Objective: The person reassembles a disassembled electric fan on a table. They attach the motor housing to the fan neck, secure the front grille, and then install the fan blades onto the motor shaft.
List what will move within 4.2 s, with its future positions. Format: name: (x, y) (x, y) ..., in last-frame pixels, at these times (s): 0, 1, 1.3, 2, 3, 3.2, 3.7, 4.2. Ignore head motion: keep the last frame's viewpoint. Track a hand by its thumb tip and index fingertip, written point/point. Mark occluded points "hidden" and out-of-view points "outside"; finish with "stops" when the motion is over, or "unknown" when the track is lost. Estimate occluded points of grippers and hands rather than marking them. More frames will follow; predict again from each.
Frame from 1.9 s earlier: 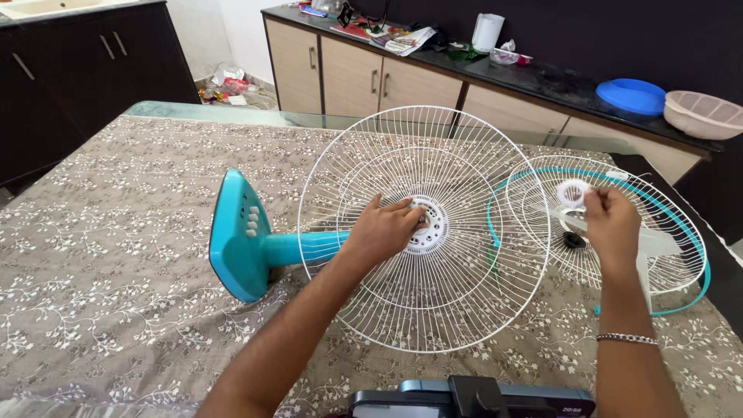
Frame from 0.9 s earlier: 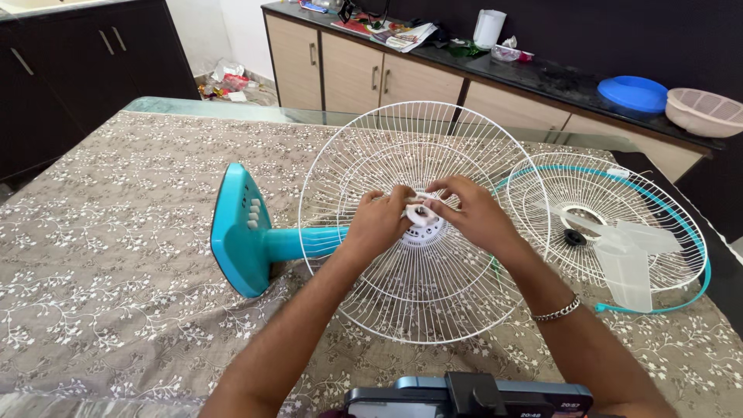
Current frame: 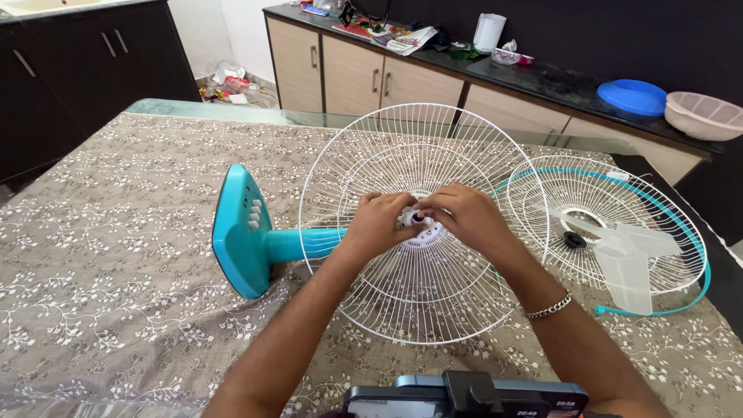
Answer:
left hand: (428, 232)/(413, 209) (424, 237)/(419, 204) (416, 232)/(419, 198) (430, 237)/(422, 199) (416, 265)/(420, 193) (414, 263)/(417, 192) (415, 263)/(410, 185) (414, 263)/(410, 185)
right hand: (425, 215)/(421, 209) (422, 214)/(420, 208) (423, 214)/(419, 207) (423, 211)/(421, 207) (423, 214)/(422, 206) (424, 214)/(421, 205) (422, 235)/(414, 205) (421, 250)/(414, 202)

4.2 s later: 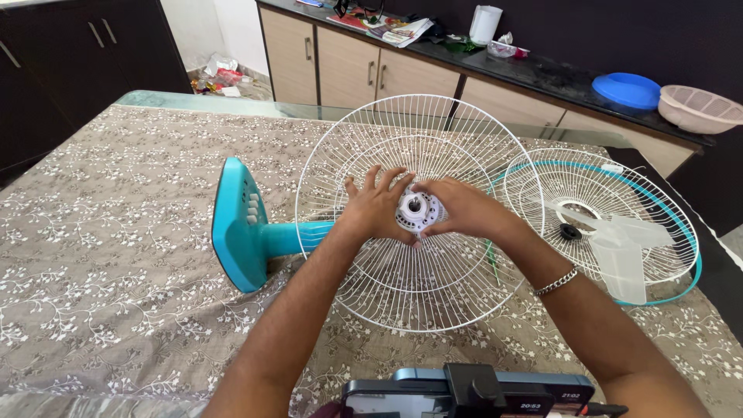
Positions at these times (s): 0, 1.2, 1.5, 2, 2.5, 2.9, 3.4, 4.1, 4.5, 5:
right hand: (420, 242)/(413, 193) (415, 231)/(414, 186) (418, 223)/(426, 191) (410, 226)/(415, 184) (420, 223)/(431, 204) (437, 225)/(415, 201) (420, 213)/(408, 200) (417, 225)/(431, 217) (421, 232)/(409, 201) (404, 227)/(420, 191)

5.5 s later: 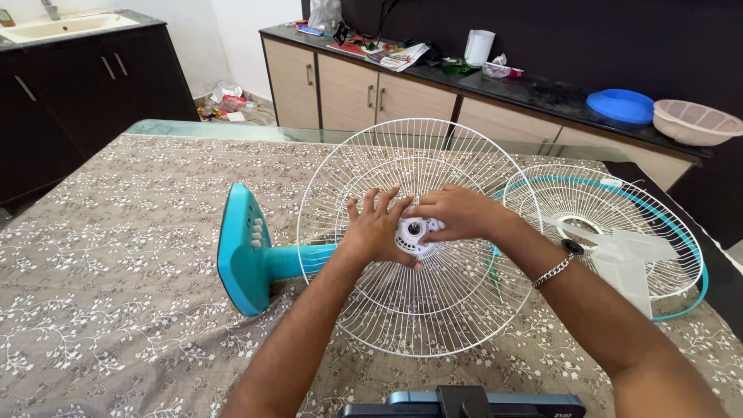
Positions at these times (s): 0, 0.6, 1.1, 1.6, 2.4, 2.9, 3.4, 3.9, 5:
right hand: (424, 248)/(410, 219) (420, 254)/(416, 218) (408, 250)/(437, 232) (432, 245)/(409, 217) (412, 250)/(425, 226) (434, 239)/(411, 215) (405, 242)/(428, 224) (433, 241)/(411, 216) (399, 240)/(432, 233)

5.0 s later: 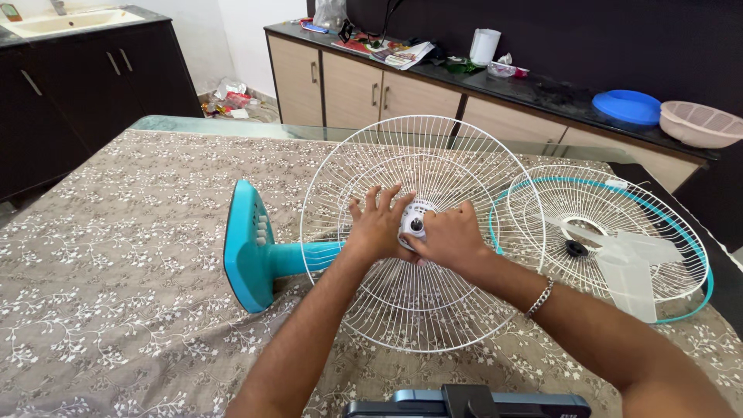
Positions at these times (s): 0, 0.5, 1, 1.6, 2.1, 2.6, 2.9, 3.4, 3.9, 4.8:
right hand: (404, 240)/(436, 233) (432, 248)/(418, 212) (422, 246)/(426, 214) (405, 238)/(435, 228) (438, 243)/(414, 218) (434, 239)/(422, 214) (429, 242)/(435, 218) (429, 240)/(420, 211) (428, 243)/(426, 219) (415, 248)/(431, 233)

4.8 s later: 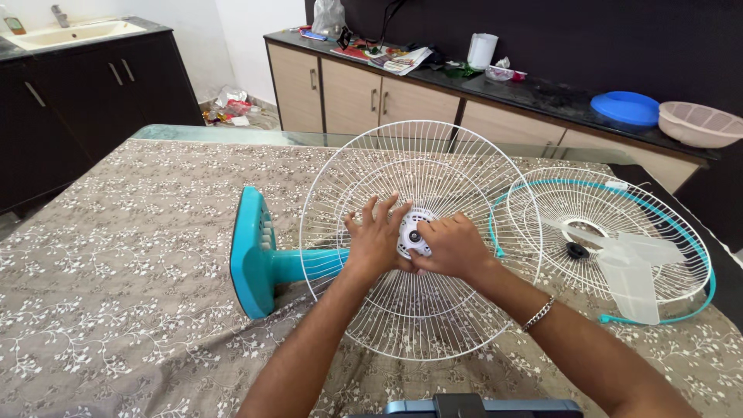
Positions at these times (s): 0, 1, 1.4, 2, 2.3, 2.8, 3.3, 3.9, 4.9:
white plastic lock nut: (414, 237) (413, 239) (414, 242) (412, 243) (408, 231) (407, 220) (407, 221) (409, 231) hidden
teal table fan with white wire grille: (397, 239) (397, 239) (397, 239) (395, 243) (391, 232) (387, 223) (388, 223) (390, 232) (391, 234)
translucent three-blade fan propeller: (626, 257) (626, 257) (626, 257) (626, 257) (626, 257) (626, 257) (621, 255) (625, 245) (420, 241)
left hand: (416, 280)/(407, 203) (409, 275)/(409, 205) (416, 289)/(409, 210) (311, 199)/(323, 203) (303, 199)/(313, 202) (309, 191)/(316, 199) (310, 193)/(317, 196) (321, 199)/(315, 195) (408, 236)/(406, 237)
right hand: (413, 252)/(429, 237) (405, 255)/(425, 247) (418, 250)/(442, 227) (519, 275)/(500, 276) (522, 250)/(497, 252) (506, 233)/(489, 240) (579, 251)/(623, 247) (639, 252)/(658, 252) (448, 242)/(451, 231)

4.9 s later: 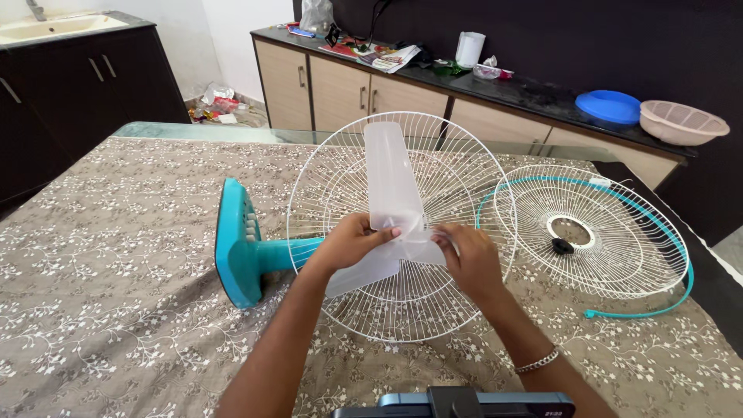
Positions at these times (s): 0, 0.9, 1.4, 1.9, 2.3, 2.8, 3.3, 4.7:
black blade cap: (562, 246) (562, 246) (562, 246) (568, 246) (552, 178) (416, 233) (404, 230) (404, 229)
left hand: (396, 234)/(394, 235) (397, 222)/(395, 223) (395, 225)/(397, 231) (368, 230)/(326, 204) (391, 225)/(391, 205) (418, 249)/(423, 221) (408, 245)/(402, 223) (426, 242)/(414, 231)
right hand: (436, 239)/(439, 228) (451, 224)/(454, 212) (551, 221)/(565, 216) (553, 252)/(564, 246) (555, 177)/(561, 168) (420, 225)/(426, 221) (436, 218)/(446, 198) (432, 311)/(432, 299)

